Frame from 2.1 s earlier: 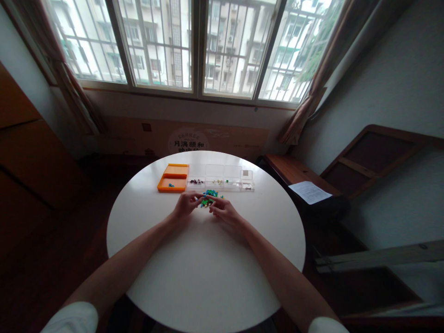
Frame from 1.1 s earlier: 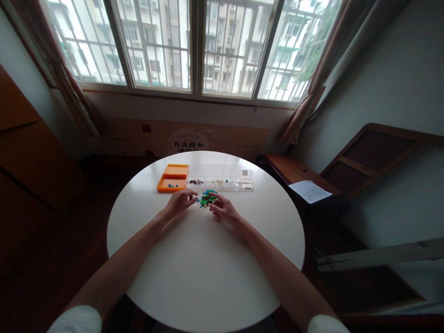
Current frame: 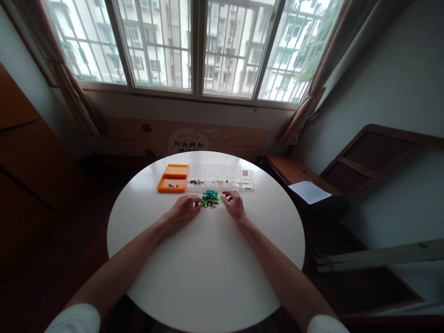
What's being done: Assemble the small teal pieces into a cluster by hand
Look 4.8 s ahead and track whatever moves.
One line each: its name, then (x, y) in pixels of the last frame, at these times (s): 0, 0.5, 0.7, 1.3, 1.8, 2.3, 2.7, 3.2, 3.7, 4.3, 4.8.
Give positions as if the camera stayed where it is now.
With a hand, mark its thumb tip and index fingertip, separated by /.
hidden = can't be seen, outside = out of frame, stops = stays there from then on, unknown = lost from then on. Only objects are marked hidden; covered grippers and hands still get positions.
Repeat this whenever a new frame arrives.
right hand: (225, 197)/(222, 193) (218, 202)/(216, 195) (217, 202)/(215, 195) (211, 208)/(209, 200) (211, 211)/(207, 203) (211, 210)/(205, 203) (212, 211)/(204, 206) (212, 208)/(208, 206) (209, 212)/(204, 207) (207, 217)/(203, 210) (211, 215)/(209, 212)

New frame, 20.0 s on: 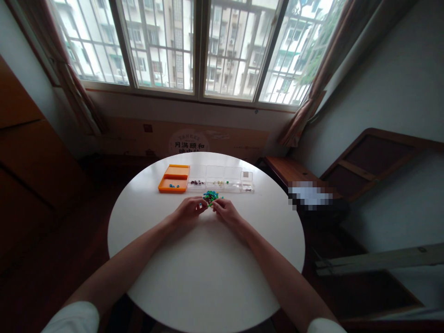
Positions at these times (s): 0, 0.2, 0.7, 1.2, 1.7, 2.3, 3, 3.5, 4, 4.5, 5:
right hand: (212, 202)/(212, 208) (212, 203)/(211, 206) (210, 205)/(209, 208) (210, 208)/(209, 210) stops

